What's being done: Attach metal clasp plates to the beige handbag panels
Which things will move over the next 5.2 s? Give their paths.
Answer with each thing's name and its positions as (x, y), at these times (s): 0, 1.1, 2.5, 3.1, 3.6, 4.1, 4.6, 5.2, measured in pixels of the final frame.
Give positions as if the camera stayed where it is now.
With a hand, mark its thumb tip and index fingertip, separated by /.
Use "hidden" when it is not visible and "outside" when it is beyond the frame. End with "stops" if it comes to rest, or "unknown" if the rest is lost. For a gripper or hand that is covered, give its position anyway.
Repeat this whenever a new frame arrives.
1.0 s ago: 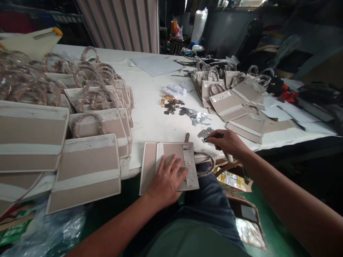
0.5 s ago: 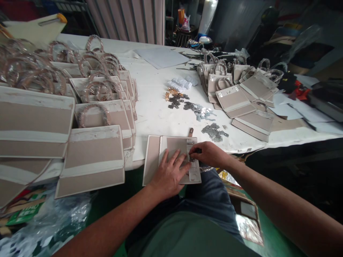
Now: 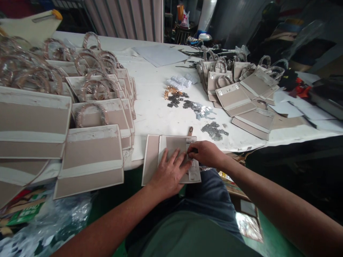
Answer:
right hand: (192, 154)/(188, 155) (195, 154)/(192, 156) (196, 156)/(194, 156) (197, 156)/(194, 154) (196, 155)/(198, 155) (226, 124)/(225, 137) (220, 129)/(217, 141) (213, 131)/(213, 147)

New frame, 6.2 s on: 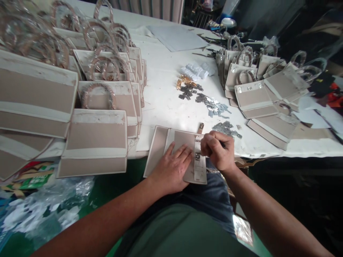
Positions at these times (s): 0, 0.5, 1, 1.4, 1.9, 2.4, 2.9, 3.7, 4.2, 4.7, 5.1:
beige handbag panel with handle: (176, 155) (176, 155) (181, 158) (212, 179) (215, 200) (202, 186) (200, 177) (189, 190) (186, 189) (195, 190) (196, 187)
hand tool with pale handle: (215, 146) (228, 168) (215, 201) (221, 196) (228, 190) (237, 184) (236, 177) (225, 182) hidden hidden hidden
left hand: (193, 177)/(194, 154) (192, 177)/(195, 155) (187, 178)/(197, 158) (192, 182)/(194, 158) (196, 183)/(185, 159) (183, 151)/(183, 145) (178, 147)/(180, 147) (165, 152)/(175, 149) (155, 148)/(162, 144) (166, 151)/(173, 145) (179, 160)/(182, 153)
right hand: (208, 135)/(213, 152) (221, 153)/(222, 170) (209, 172)/(203, 173) (262, 196)/(243, 179) (273, 165)/(246, 173) (236, 150)/(232, 166) (235, 147)/(229, 162) (222, 149)/(219, 163) (228, 151)/(223, 168) (234, 153)/(228, 167) (232, 161)/(225, 164)

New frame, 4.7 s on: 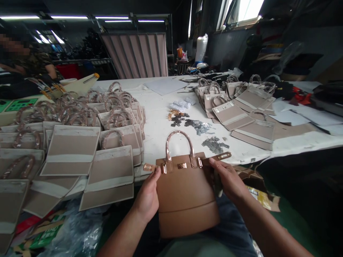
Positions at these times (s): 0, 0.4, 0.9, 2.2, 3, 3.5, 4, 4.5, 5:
beige handbag panel with handle: (186, 195) (185, 190) (220, 196) (200, 174) (203, 174) (202, 176) (202, 175) (203, 176) (204, 177)
hand tool with pale handle: hidden hidden (267, 233) (197, 157) (185, 157) (187, 160) (199, 161) (214, 170) (211, 170)
dark metal clasp plate: hidden hidden (195, 167) (187, 169) (187, 171) (187, 171) (187, 170) (186, 173) hidden
left hand: (160, 167)/(167, 163) (166, 170)/(171, 166) (184, 185)/(179, 166) (187, 173)/(190, 174) (188, 172)/(189, 174) (188, 174)/(190, 174) (188, 174)/(190, 173) (172, 186)/(165, 179) (178, 171)/(181, 159)
right hand: (210, 159)/(213, 173) (209, 166)/(210, 171) (221, 178)/(217, 164) (204, 140)/(206, 152) (178, 147)/(186, 160) (185, 149)/(193, 162) (190, 151)/(197, 163) (191, 159)/(190, 162) (189, 162)/(188, 162)

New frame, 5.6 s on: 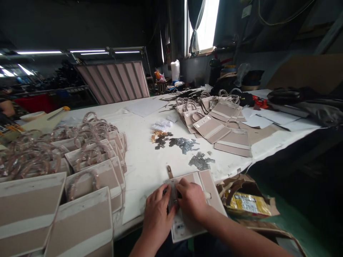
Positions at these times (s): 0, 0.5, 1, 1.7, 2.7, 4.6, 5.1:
hand tool with pale handle: (205, 196) hidden hidden hidden hidden (161, 173) (167, 172)
silver metal clasp plate: hidden hidden (187, 148) (170, 185) (172, 183) hidden hidden
left hand: (171, 203)/(172, 187) (171, 206)/(171, 188) (173, 207)/(171, 188) (176, 209)/(172, 189) (174, 185)/(169, 188) (172, 180)/(169, 182) (173, 184)/(168, 188)
right hand: (180, 195)/(178, 193) (186, 162)/(186, 163) (188, 150)/(189, 151) (177, 186)/(174, 188) (177, 185)/(177, 185) (151, 172)/(161, 181) (158, 171)/(168, 180)

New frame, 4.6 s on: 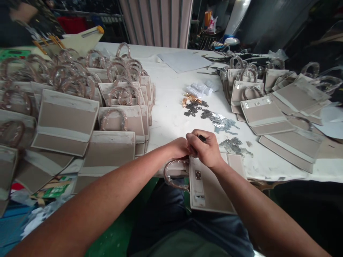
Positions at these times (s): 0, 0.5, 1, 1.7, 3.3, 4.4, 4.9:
beige handbag panel with handle: (217, 183) (216, 184) (216, 185) (206, 173) (267, 114) stops
beige handbag panel with handle: (292, 148) (292, 148) (292, 148) (292, 148) outside (174, 207) (181, 180)
hand tool with pale handle: (199, 141) (204, 142) (214, 143) (238, 170) hidden (235, 226) (231, 210)
silver metal clasp plate: hidden hidden (197, 156) (206, 163) hidden hidden hidden
left hand: (196, 150)/(193, 150) (197, 155)/(190, 156) (193, 154)/(192, 156) (206, 156)/(200, 159) (221, 153)/(217, 151) (188, 176)/(191, 158) (194, 159)/(200, 144)
right hand: (188, 133)/(195, 149) (194, 136)/(202, 150) (206, 132)/(211, 148) (235, 173)/(226, 168) outside (219, 221)/(215, 198) (218, 200)/(213, 187)

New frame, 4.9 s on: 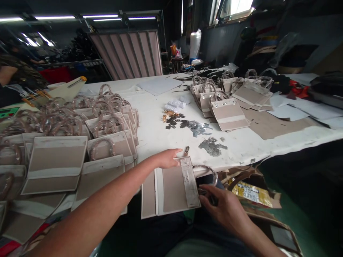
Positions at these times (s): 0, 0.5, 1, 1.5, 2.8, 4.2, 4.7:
hand tool with pale handle: (212, 199) (196, 175) (194, 172) hidden hidden hidden hidden
silver metal clasp plate: hidden hidden hidden hidden (204, 130) (184, 162) (184, 162)
left hand: (178, 165)/(182, 151) (179, 173)/(181, 163) (179, 173)/(180, 160) (179, 172)/(182, 160) (180, 176)/(179, 162) stops
right hand: (200, 194)/(197, 184) (191, 172)/(187, 164) (189, 169)/(186, 160) (189, 169)/(185, 160) (206, 133)/(205, 134) (206, 144)/(205, 143) (202, 145)/(203, 144)

